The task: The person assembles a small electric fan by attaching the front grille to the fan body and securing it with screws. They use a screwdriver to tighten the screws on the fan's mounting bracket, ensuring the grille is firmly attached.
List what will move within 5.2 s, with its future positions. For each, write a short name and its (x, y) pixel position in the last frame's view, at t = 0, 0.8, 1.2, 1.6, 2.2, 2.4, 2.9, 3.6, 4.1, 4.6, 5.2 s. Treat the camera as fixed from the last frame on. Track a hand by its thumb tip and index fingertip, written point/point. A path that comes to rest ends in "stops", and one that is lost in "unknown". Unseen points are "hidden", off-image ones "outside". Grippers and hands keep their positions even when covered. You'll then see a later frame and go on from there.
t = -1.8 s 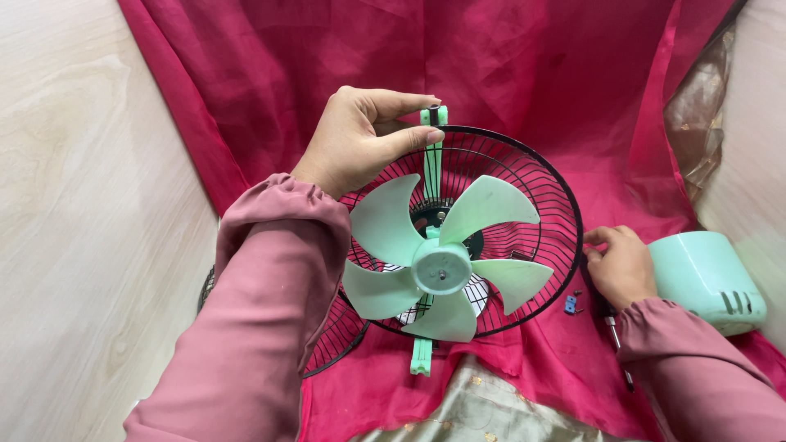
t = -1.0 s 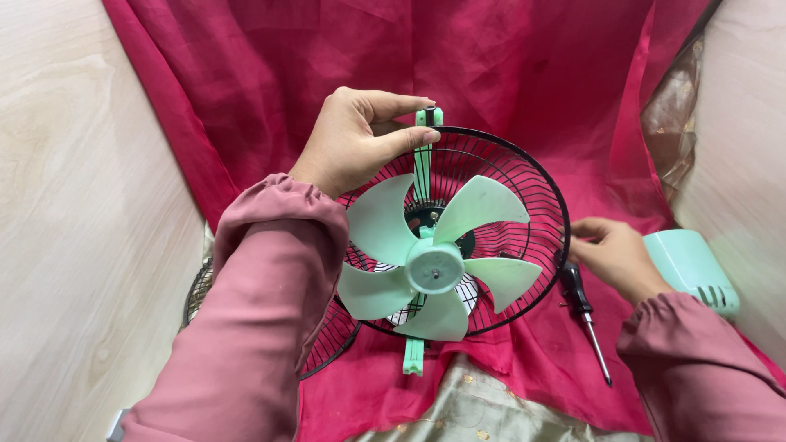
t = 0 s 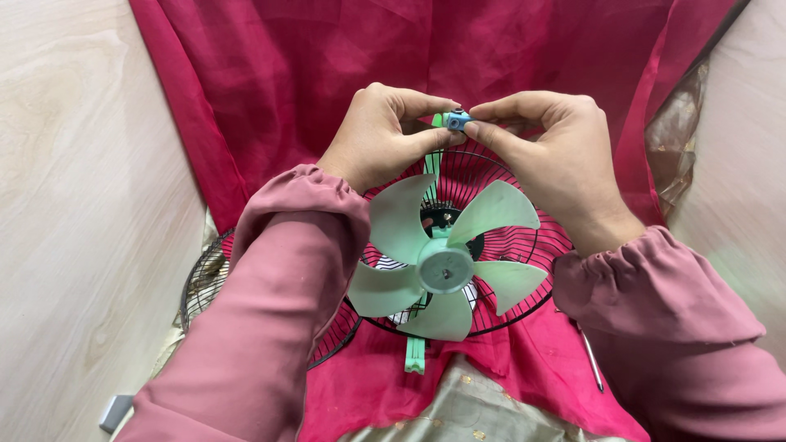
black-handled screwdriver: (581, 331) (581, 331) (581, 331) (581, 331) (597, 322) (595, 298) (586, 291) hidden hidden hidden (576, 283)
small metal screw: (565, 313) (565, 313) (565, 313) (565, 313) (565, 313) (565, 313) (561, 307) (492, 115) hidden hidden (591, 331)
left hand: (456, 136)/(461, 112) (458, 117)/(463, 104) (449, 115)/(454, 103) stops
right hand: (474, 126)/(472, 109) (471, 119)/(476, 107) (509, 133)/(507, 117) (609, 191)/(607, 182) (582, 305)/(579, 290) (576, 308)/(575, 296) (566, 294)/(573, 287) (502, 124)/(507, 104) (466, 130)/(472, 120) (467, 120)/(477, 114) (607, 230)/(618, 228)

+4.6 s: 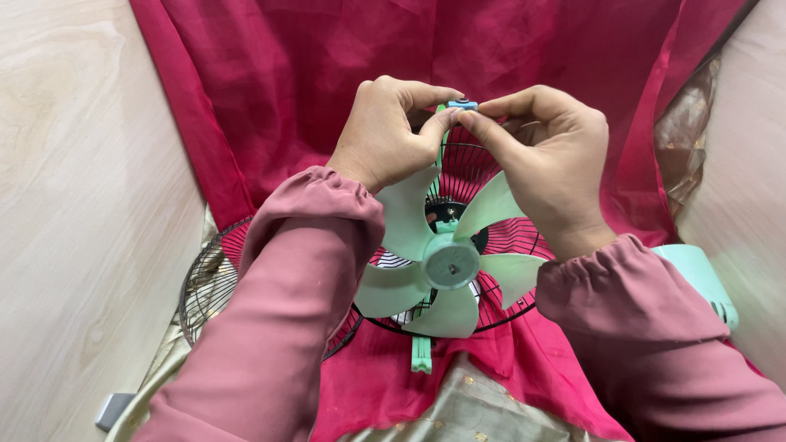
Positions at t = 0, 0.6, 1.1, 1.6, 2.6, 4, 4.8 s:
small metal screw: (567, 300) (567, 300) (567, 300) hidden hidden (575, 170) (562, 141)
right hand: (473, 115)/(484, 109) (610, 228)/(621, 226) (575, 265)/(572, 276) (552, 298)/(557, 293) (632, 174)/(631, 163) (580, 176)/(585, 179) (566, 149)/(572, 156)

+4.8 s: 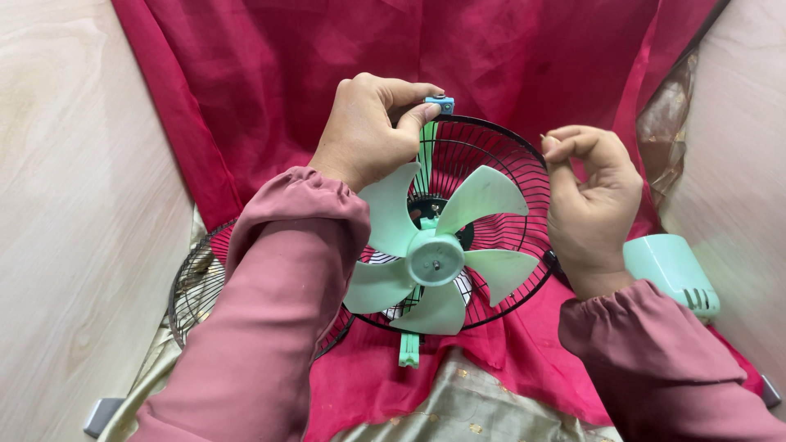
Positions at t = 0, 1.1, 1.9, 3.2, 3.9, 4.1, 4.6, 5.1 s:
small metal screw: (543, 136) (442, 95) hidden hidden hidden hidden hidden hidden
right hand: (548, 145)/(554, 152) (468, 111)/(455, 95) (485, 90)/(474, 106) (461, 112)/(450, 116) (538, 113)/(521, 97) (563, 141)/(546, 124) (574, 161)/(557, 155) (597, 134)/(603, 127)

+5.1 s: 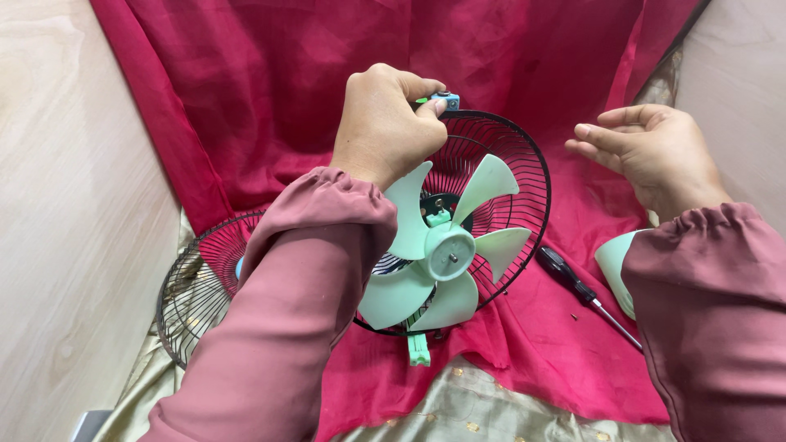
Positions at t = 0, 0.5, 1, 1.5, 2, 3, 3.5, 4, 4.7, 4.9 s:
black-handled screwdriver: (586, 295) (586, 295) (586, 295) (586, 295) (586, 295) (586, 295) (586, 295) (560, 265) (683, 152) (689, 110)
right hand: (594, 131)/(599, 123) (592, 128)/(578, 109) (490, 97)/(510, 78) (454, 109)/(460, 103) (456, 111)/(461, 103) (463, 113)/(453, 90) (578, 200)/(576, 195) (549, 275)/(556, 246) (674, 118)/(749, 61) (672, 127)/outside

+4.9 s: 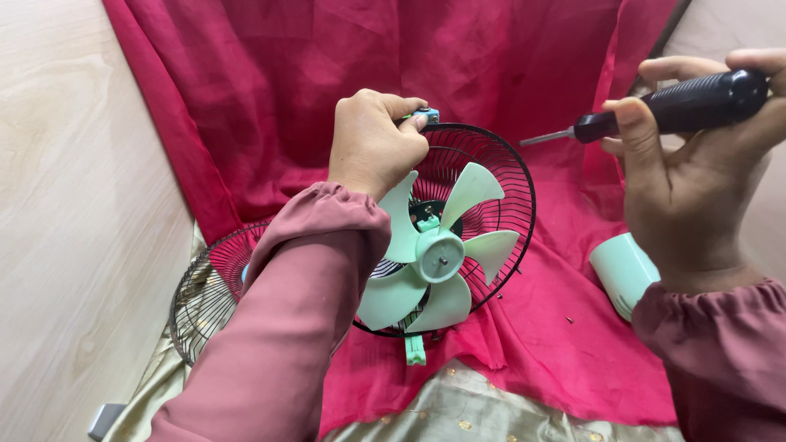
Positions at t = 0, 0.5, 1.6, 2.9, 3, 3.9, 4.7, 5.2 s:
black-handled screwdriver: hidden (567, 170) (493, 171) (471, 177) (474, 175) (482, 162) (475, 169) (469, 170)
right hand: (633, 134)/(727, 75) (558, 199)/(684, 170) (473, 210)/(560, 192) (479, 232)/(522, 194) (470, 227)/(496, 201) (492, 218)/(517, 182) (521, 198)/(573, 156) (489, 213)/(533, 170)

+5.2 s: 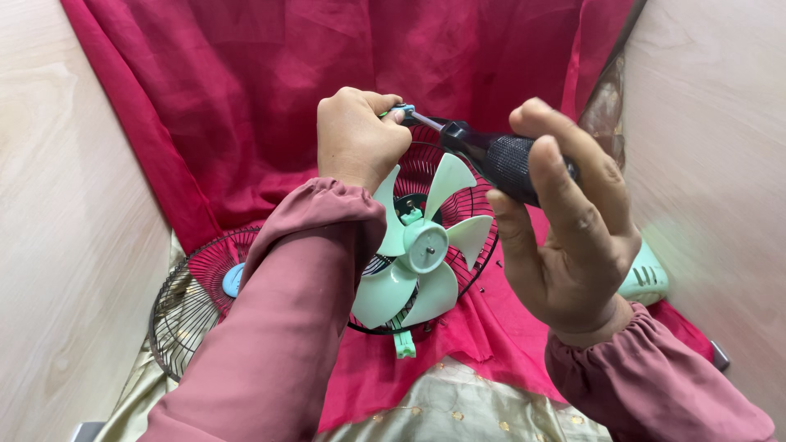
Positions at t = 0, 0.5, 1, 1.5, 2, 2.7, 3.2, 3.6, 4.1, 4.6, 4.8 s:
black-handled screwdriver: (473, 145) (473, 150) (480, 133) (480, 152) (477, 143) (486, 131) (492, 126) (490, 127) (496, 124) (486, 135) (502, 127)
left hand: (399, 111)/(401, 95) (400, 111)/(402, 95) (401, 116)/(406, 102) (405, 116)/(409, 100) (405, 116)/(409, 99) (407, 115)/(412, 100) (408, 115)/(415, 100) stops
right hand: (479, 199)/(522, 153) (482, 201)/(513, 162) (483, 176)/(537, 112) (481, 202)/(522, 154) (485, 179)/(540, 124) (505, 161)/(576, 93) (522, 150)/(600, 77) (499, 158)/(563, 91) (497, 151)/(575, 79) (489, 168)/(556, 118) (508, 157)/(583, 102)

